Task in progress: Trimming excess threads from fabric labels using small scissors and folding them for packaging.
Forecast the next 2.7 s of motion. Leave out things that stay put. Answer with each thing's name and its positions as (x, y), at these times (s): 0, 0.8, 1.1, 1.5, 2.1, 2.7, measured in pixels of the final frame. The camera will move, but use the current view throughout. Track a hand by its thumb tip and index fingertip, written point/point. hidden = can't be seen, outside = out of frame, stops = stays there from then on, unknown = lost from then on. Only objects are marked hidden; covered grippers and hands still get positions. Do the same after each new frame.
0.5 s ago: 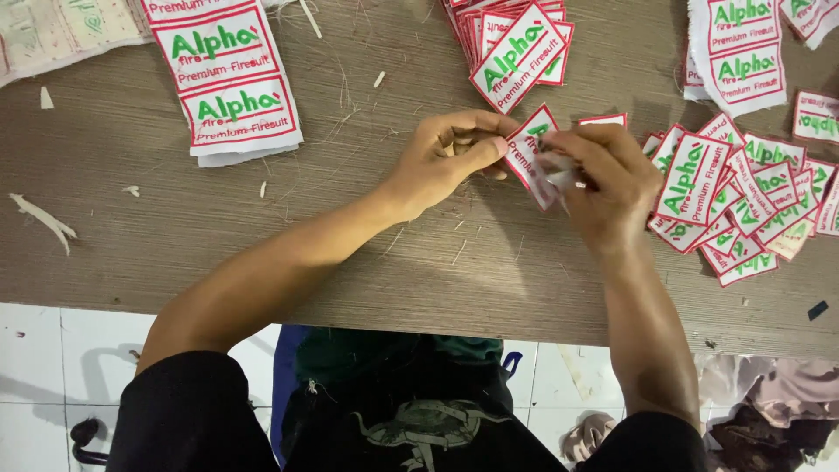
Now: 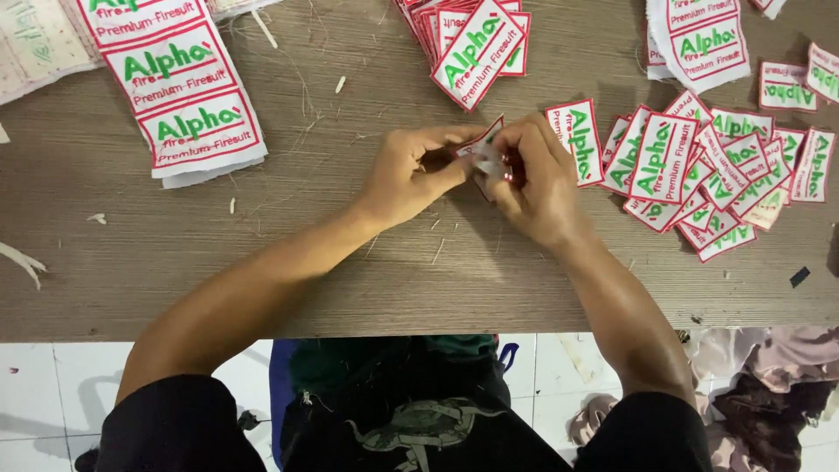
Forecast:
red-bordered Alpha fabric label: (486, 157) (481, 168) (484, 150) (478, 151) (489, 174) (499, 173)
small thread scissors: (494, 163) (498, 145) (572, 152) (527, 139) (499, 160) (547, 79)
left hand: (478, 162)/(490, 132) (473, 155)/(478, 111) (468, 140)/(465, 100) (465, 136)/(461, 85) (466, 155)/(481, 106) (487, 160)/(489, 115)
right hand: (487, 161)/(501, 154) (497, 142)/(499, 135) (518, 163)/(511, 166) (510, 139)/(531, 130) (520, 128)/(500, 132) (531, 86)/(567, 95)

